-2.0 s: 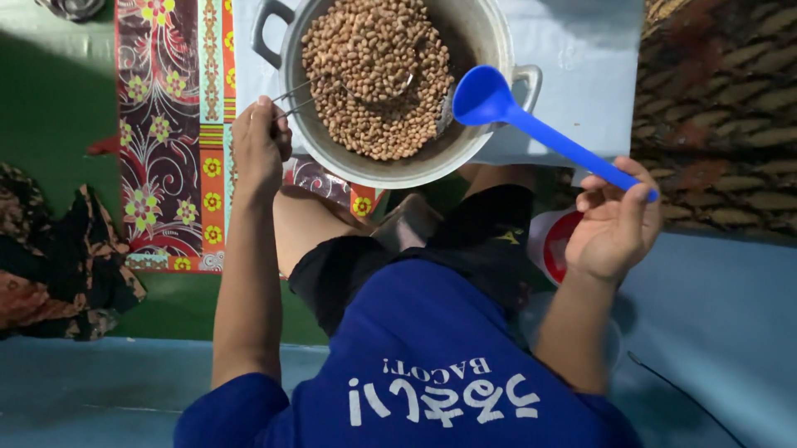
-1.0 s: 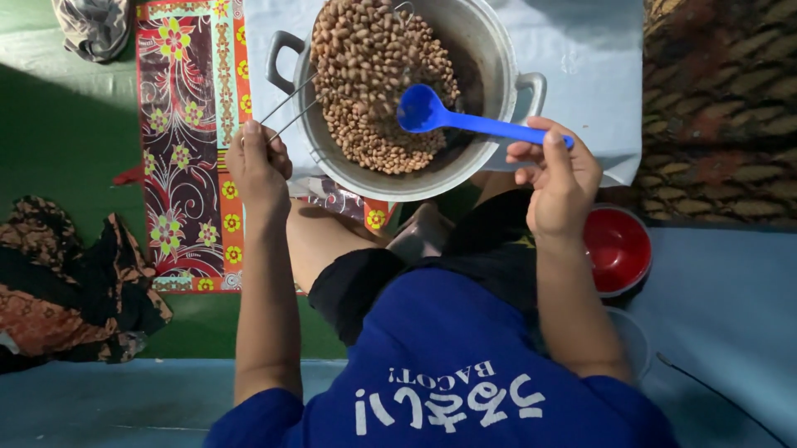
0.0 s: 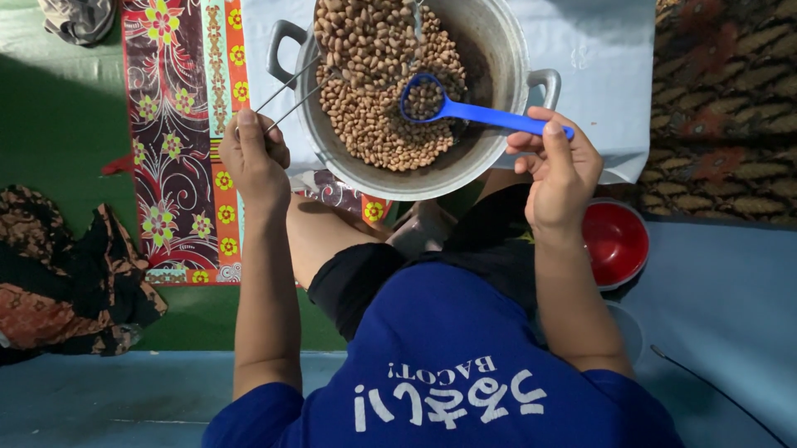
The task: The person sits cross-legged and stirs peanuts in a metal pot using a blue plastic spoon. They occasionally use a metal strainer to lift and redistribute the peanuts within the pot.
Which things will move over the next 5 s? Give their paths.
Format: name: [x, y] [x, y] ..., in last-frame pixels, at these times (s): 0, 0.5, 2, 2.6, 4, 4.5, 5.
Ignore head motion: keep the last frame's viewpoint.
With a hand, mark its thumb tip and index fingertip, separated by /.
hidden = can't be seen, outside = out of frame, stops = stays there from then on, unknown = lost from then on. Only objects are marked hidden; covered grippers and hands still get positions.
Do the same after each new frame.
blue plastic spoon: [476, 113] [476, 113] [479, 116] [480, 116] [482, 117] [484, 89] [461, 73]
metal wire strainer: [355, 46] [361, 46] [371, 56] [389, 63] [363, 78] [398, 95] [390, 82]
left hand: [239, 112]/[275, 136] [239, 113]/[278, 138] [259, 131]/[293, 157] [296, 161]/[309, 170] [313, 162]/[318, 176] [308, 154]/[327, 181] [297, 141]/[322, 165]
right hand: [552, 123]/[534, 110] [553, 123]/[536, 108] [556, 126]/[538, 111] [558, 126]/[538, 111] [560, 130]/[543, 114] [560, 130]/[548, 104] [499, 157]/[495, 124]

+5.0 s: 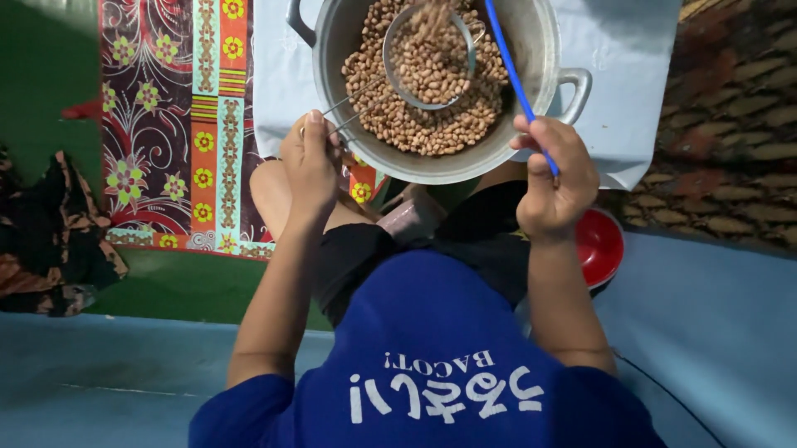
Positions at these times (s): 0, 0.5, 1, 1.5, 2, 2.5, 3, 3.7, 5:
blue plastic spoon: [508, 62] [506, 95] [504, 106] [519, 81] [547, 69] [512, 52] [506, 85] [497, 96] [495, 48]
metal wire strainer: [417, 62] [386, 29] [409, 38] [393, 41] [351, 46] [362, 44] [397, 43] [376, 39] [391, 43]
left hand: [310, 112]/[332, 141] [277, 92]/[312, 125] [317, 121]/[330, 142] [335, 143]/[333, 148] [334, 144]/[328, 150] [346, 132]/[337, 136] [352, 121]/[343, 137] [346, 106]/[353, 143] [327, 103]/[347, 144]
right hand: [536, 155]/[532, 121] [589, 132]/[576, 109] [581, 131]/[566, 112] [592, 144]/[583, 115] [560, 168]/[553, 136] [524, 130]/[523, 100] [552, 161]/[549, 127] [536, 142]/[521, 127] [507, 122]/[509, 89]

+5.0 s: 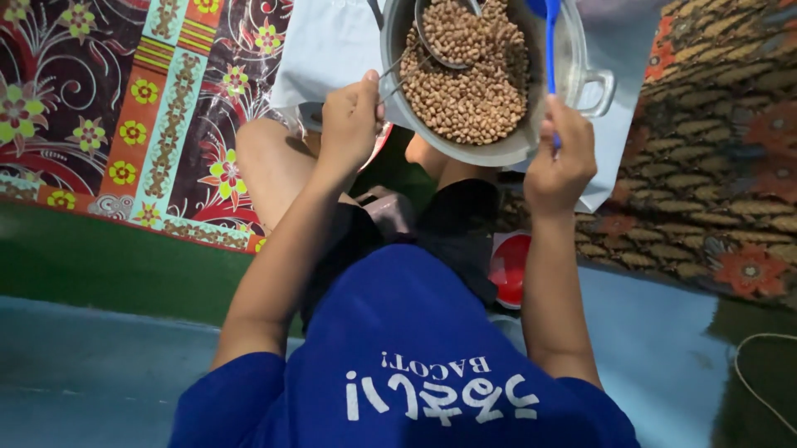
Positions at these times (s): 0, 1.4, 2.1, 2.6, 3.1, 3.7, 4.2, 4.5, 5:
blue plastic spoon: [550, 60] [518, 99] [512, 105] [501, 138] [493, 74] [554, 79] [559, 79] [519, 90] [513, 134]
metal wire strainer: [442, 35] [426, 32] [426, 32] [426, 32] [426, 32] [452, 23] [456, 31] stops
left hand: [370, 71]/[377, 118] [376, 153]/[368, 168] [315, 234]/[308, 217] [309, 281]/[321, 247] [318, 246]/[317, 230] [338, 58]/[351, 99] [372, 106]/[360, 129] [390, 129]/[379, 147] [406, 131]/[397, 153]
right hand: [547, 124]/[548, 99] [582, 128]/[566, 120] [523, 154]/[514, 137] [575, 151]/[545, 151] [541, 137]/[526, 118] [571, 161]/[567, 135] [574, 142]/[572, 119] [517, 143]/[518, 124] [588, 146]/[554, 143]

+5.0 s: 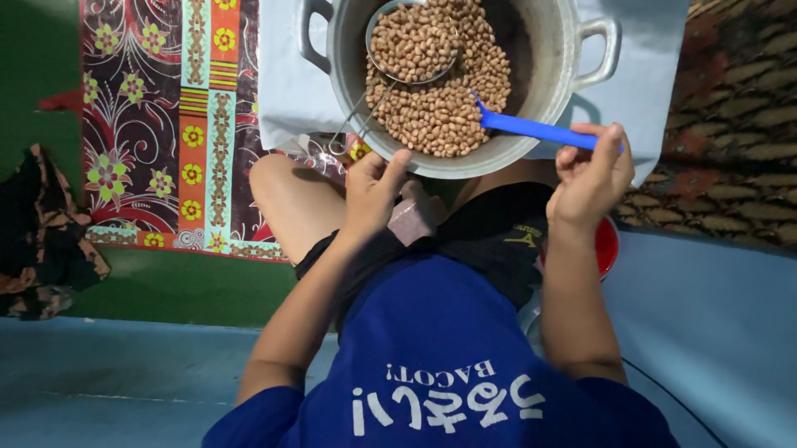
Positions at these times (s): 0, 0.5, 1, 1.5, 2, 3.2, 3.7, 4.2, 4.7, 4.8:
blue plastic spoon: [526, 127] [529, 127] [533, 93] [532, 71] [536, 120] [534, 81] [610, 78] [509, 123] [515, 118] [519, 113]
left hand: [405, 148]/[400, 172] [330, 129]/[349, 165] [347, 191]/[338, 193] [311, 182]/[283, 163] [308, 181]/[287, 166] [305, 176]/[288, 159] [306, 176]/[287, 162] [306, 182]/[285, 163] [304, 179]/[284, 158] [304, 176]/[285, 156]
right hand: [619, 128]/[579, 128] [600, 121]/[573, 123] [605, 128]/[584, 115] [528, 129]/[522, 98] [604, 129]/[570, 134] [547, 139]/[544, 108] [616, 125]/[619, 94] [556, 160]/[531, 140] [576, 136]/[550, 128] [581, 127]/[554, 122]

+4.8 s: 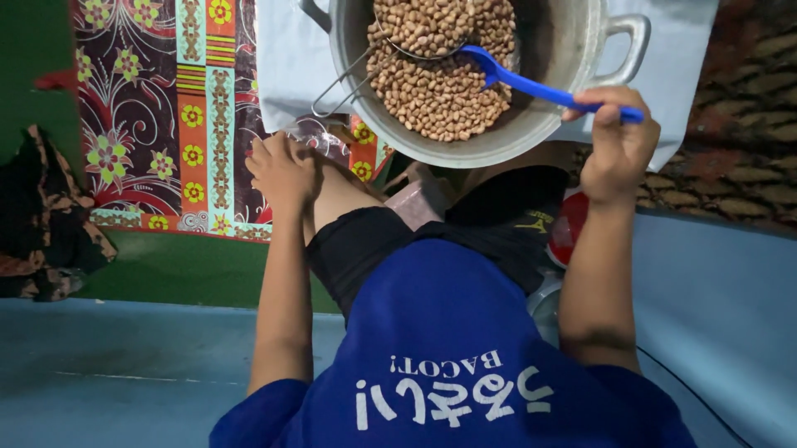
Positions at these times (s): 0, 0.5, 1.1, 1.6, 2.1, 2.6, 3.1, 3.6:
blue plastic spoon: [538, 90] [544, 81] [544, 81] [537, 36] [522, 38] [549, 47] [531, 75] [532, 102]
right hand: [609, 105]/[576, 99] [625, 54]/[587, 66] [643, 53]/[607, 64] [625, 69]/[599, 52] [573, 90]/[561, 57] [557, 101]/[549, 70] [590, 108]/[567, 93] [635, 87]/[595, 94]

